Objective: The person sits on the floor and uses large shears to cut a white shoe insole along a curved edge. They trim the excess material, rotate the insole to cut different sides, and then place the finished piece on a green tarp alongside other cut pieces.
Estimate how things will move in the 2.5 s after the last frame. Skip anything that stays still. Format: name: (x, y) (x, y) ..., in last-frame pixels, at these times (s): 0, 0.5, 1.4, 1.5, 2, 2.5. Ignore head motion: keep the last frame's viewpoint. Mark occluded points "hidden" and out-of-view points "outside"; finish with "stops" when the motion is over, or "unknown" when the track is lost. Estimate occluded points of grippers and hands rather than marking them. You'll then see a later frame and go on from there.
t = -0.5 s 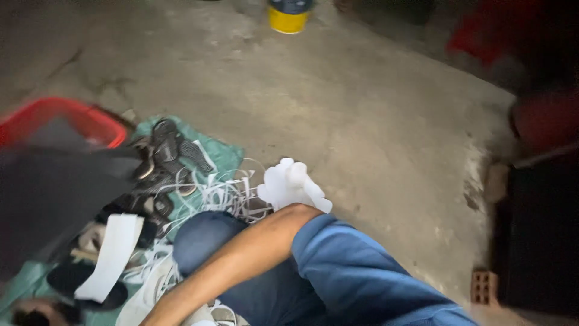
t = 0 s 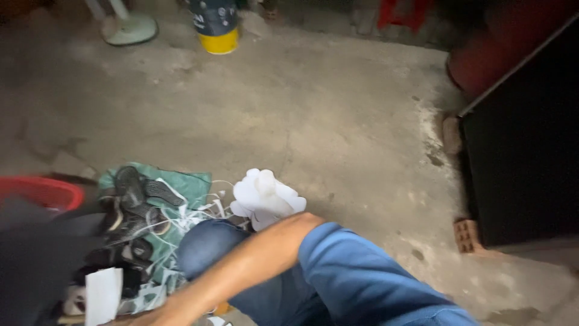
white insole on beige backing sheet: hidden hidden (357, 133) (369, 131) (404, 133) (415, 140)
large shears with wrapped handles: hidden hidden (253, 159) (259, 154) (302, 188) (305, 188)

